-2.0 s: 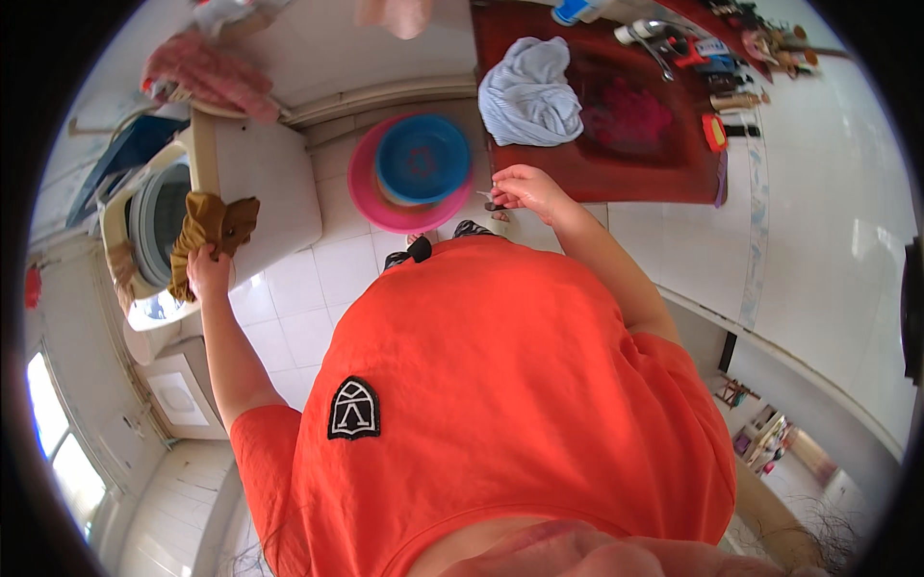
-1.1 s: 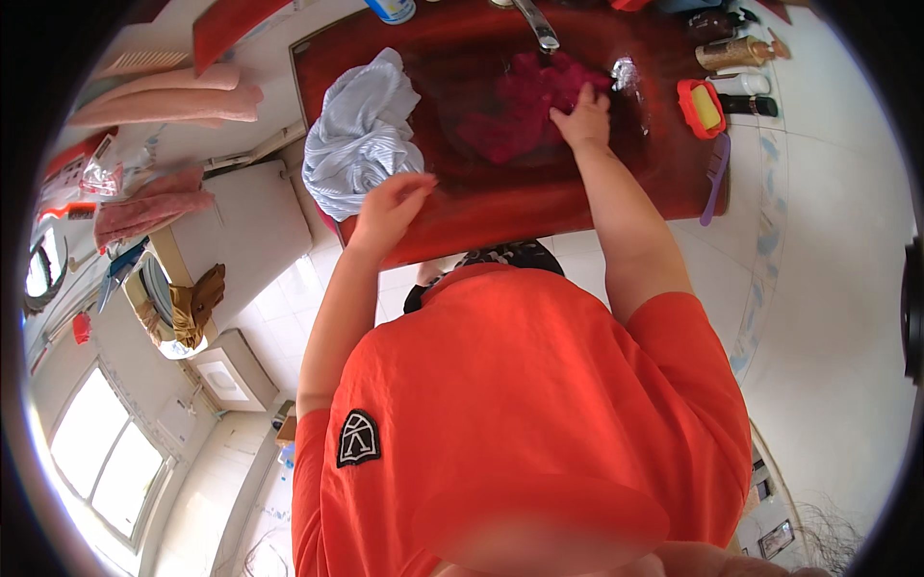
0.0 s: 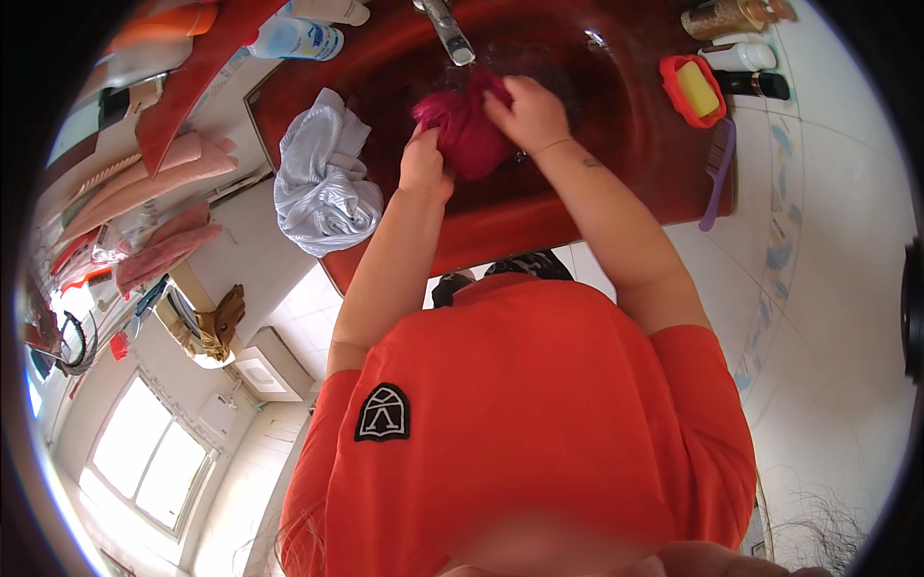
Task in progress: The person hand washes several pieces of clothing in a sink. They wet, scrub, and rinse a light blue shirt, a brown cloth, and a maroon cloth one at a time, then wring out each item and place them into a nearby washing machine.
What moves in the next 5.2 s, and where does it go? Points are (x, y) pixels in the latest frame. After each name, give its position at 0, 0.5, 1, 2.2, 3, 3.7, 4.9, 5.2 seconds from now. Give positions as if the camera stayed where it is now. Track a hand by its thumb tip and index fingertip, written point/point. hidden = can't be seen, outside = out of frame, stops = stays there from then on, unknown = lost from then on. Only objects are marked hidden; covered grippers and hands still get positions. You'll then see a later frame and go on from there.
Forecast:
maroon cloth: (465, 124) (473, 113) (418, 140) (438, 117) (476, 128) (475, 132) (468, 93) (468, 139)
left hand: (436, 117)/(443, 103) (471, 151)/(447, 132) (388, 116)/(432, 98) (407, 108)/(462, 103) (388, 148)/(383, 128) (466, 180)/(486, 153) (329, 143)/(318, 123) (411, 191)/(400, 154)
right hand: (487, 99)/(504, 95) (509, 157)/(496, 113) (409, 213)/(394, 187) (435, 158)/(440, 144) (570, 127)/(570, 94) (525, 209)/(499, 203) (659, 96)/(656, 50) (514, 187)/(513, 165)

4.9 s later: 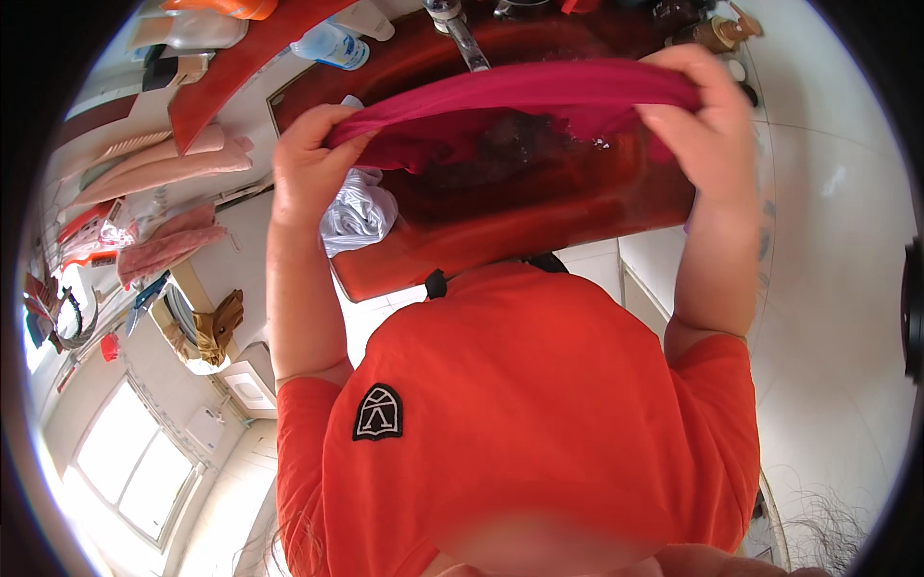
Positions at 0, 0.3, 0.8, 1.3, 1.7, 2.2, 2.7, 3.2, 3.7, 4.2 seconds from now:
maroon cloth: (498, 98) (480, 148) (490, 139) (423, 146) (422, 140) (455, 148) (321, 130) (484, 138) (467, 124) (462, 130)
left hand: (365, 136)/(357, 117) (423, 195)/(415, 161) (440, 183)/(447, 168) (340, 153)/(333, 115) (316, 154)/(302, 122) (459, 156)/(449, 122) (205, 190)/(235, 74) (427, 143)/(424, 137) (462, 170)/(420, 123) (399, 118)/(403, 99)
right hand: (643, 103)/(641, 68) (520, 190)/(518, 172) (542, 167)/(544, 138) (533, 152)/(536, 136) (570, 128)/(566, 118) (457, 162)/(451, 135) (443, 160)/(450, 106) (535, 124)/(545, 114) (475, 138)/(478, 111) (493, 153)/(486, 108)

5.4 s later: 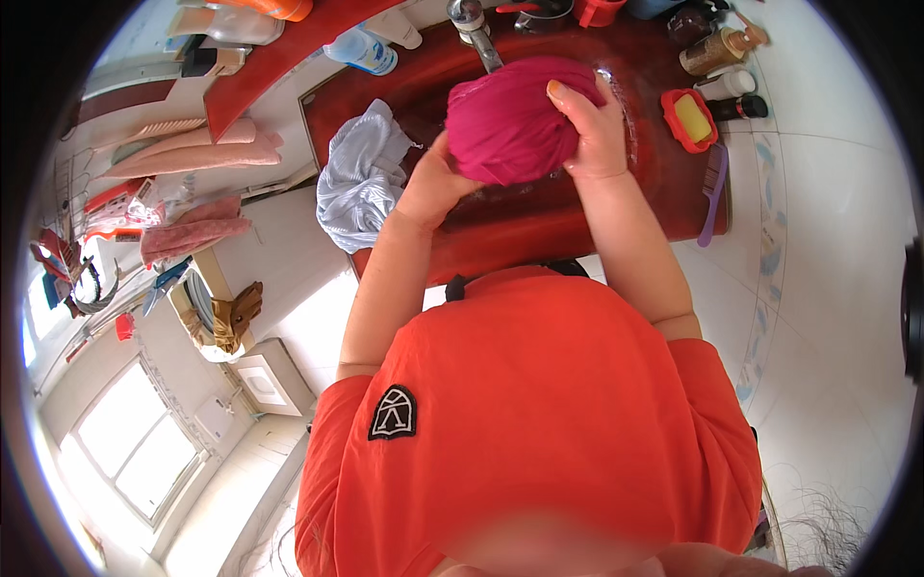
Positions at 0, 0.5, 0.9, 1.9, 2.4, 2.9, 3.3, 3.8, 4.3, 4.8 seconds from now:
maroon cloth: (515, 120) (500, 136) (498, 152) (528, 171) (532, 147) (472, 172) (476, 137) (496, 166) (490, 155) (502, 166)
left hand: (488, 153)/(484, 122) (465, 133)/(461, 104) (490, 151)/(490, 124) (536, 223)/(547, 206) (548, 208)/(536, 158) (464, 137)/(515, 130) (447, 149)/(428, 102) (495, 214)/(479, 174) (543, 261)/(551, 255) (562, 258)/(563, 246)
right hand: (553, 88)/(553, 69) (536, 86)/(528, 85) (490, 106)/(478, 112) (506, 82)/(495, 109) (492, 92)/(505, 95) (452, 168)/(434, 140) (503, 112)/(518, 96) (529, 97)/(472, 97) (474, 136)/(473, 156) (470, 150)/(473, 162)

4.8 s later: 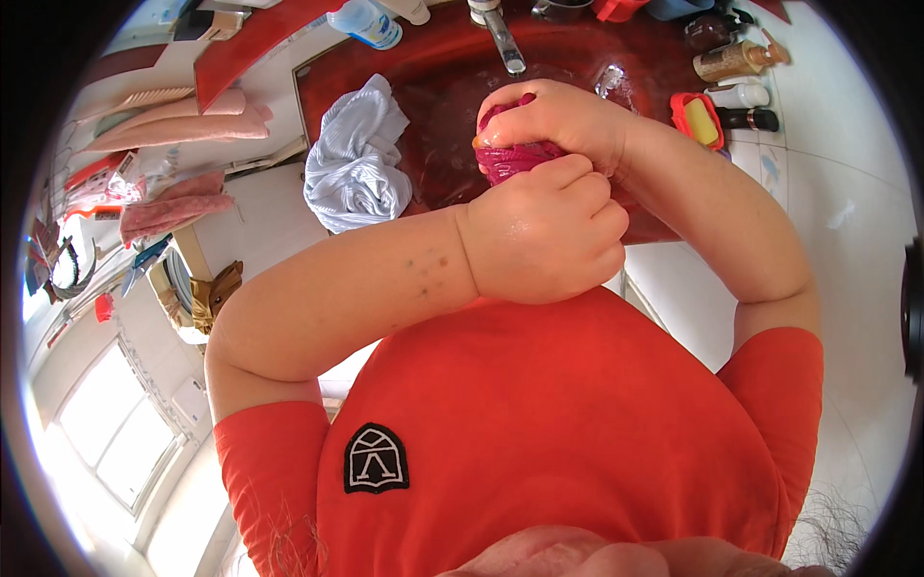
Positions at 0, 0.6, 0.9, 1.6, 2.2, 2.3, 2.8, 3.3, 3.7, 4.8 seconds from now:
maroon cloth: (517, 153) (532, 174) (549, 145) (283, 292) (237, 355) (238, 364) (235, 353) (202, 376) (210, 309) (224, 301)
light blue striped shirt: (357, 159) (357, 159) (357, 159) (357, 159) (357, 159) (357, 159) (357, 159) (357, 159) (357, 159) (391, 177)
left hand: (571, 254)/(574, 242) (585, 256)/(583, 248) (534, 197)/(542, 182) (251, 295)/(250, 263) (269, 349)/(237, 306) (272, 359)/(227, 316) (260, 347)/(225, 323) (197, 352)/(190, 344) (206, 297)/(198, 298) (397, 225)/(362, 187)
right hand: (485, 133)/(484, 145) (501, 165)/(502, 164) (521, 111)/(506, 118) (325, 233)/(324, 204) (226, 354)/(211, 343) (228, 356)/(215, 347) (233, 337)/(219, 339) (288, 274)/(273, 255) (354, 248)/(348, 226) (453, 182)/(448, 153)

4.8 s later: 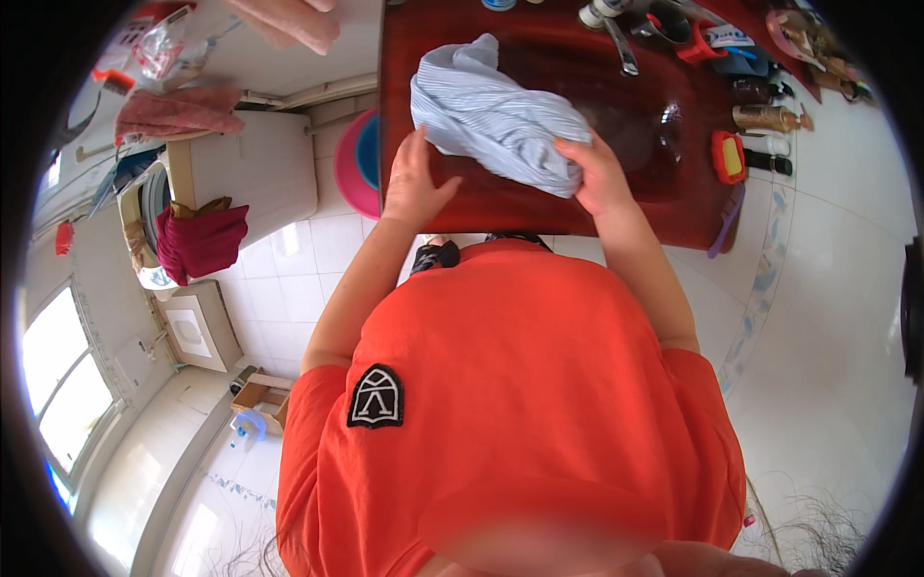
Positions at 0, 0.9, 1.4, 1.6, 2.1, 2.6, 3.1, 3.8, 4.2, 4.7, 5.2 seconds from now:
light blue striped shirt: (498, 118) (573, 113) (564, 122) (567, 121) (581, 130) (586, 122) (566, 107) (675, 110) (580, 119) (574, 112) (628, 100)
left hand: (455, 177)/(430, 128) (554, 165)/(565, 133) (539, 154)/(545, 133) (539, 148)/(546, 138) (541, 151)/(550, 151) (486, 130)/(502, 124) (521, 98)/(534, 85) (580, 117)/(575, 93) (559, 141)/(566, 103) (567, 137)/(564, 102) (585, 149)/(565, 85)
right hand: (558, 141)/(547, 117) (591, 122)/(596, 97) (573, 144)/(577, 125) (579, 144)/(582, 132) (602, 118)/(602, 111) (634, 138)/(657, 101) (576, 140)/(563, 119) (706, 137)/(704, 82) (596, 143)/(599, 129) (575, 129)/(579, 109) (652, 111)/(647, 67)

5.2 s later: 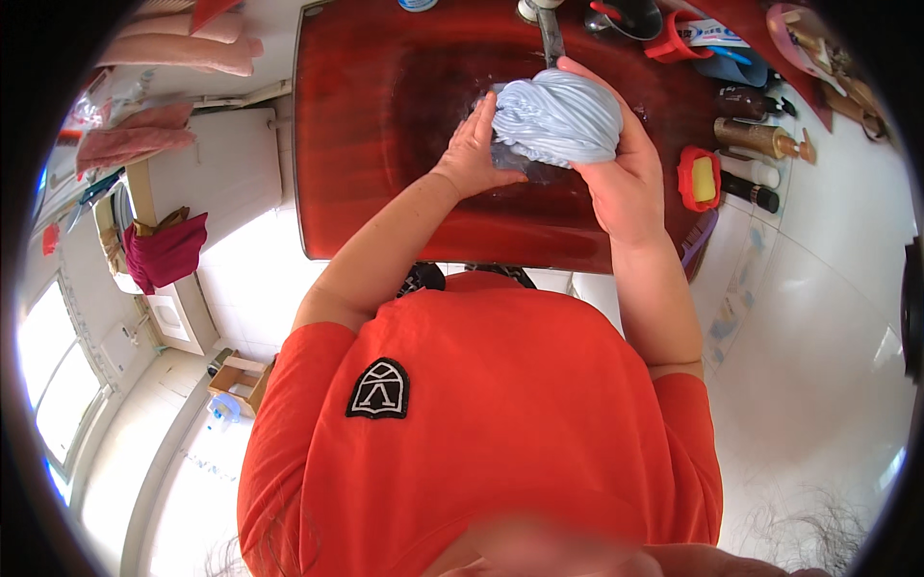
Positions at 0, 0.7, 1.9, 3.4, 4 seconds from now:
light blue striped shirt: (556, 120) (489, 99) (509, 142) (480, 129) (533, 156)
left hand: (521, 167)/(500, 93) (446, 65)/(477, 47) (485, 125)/(481, 104) (410, 99)/(414, 75) (514, 204)/(546, 201)
right hand: (565, 145)/(566, 82) (564, 118)/(540, 103) (559, 115)/(543, 93) (577, 114)/(521, 87) (495, 95)/(485, 108)

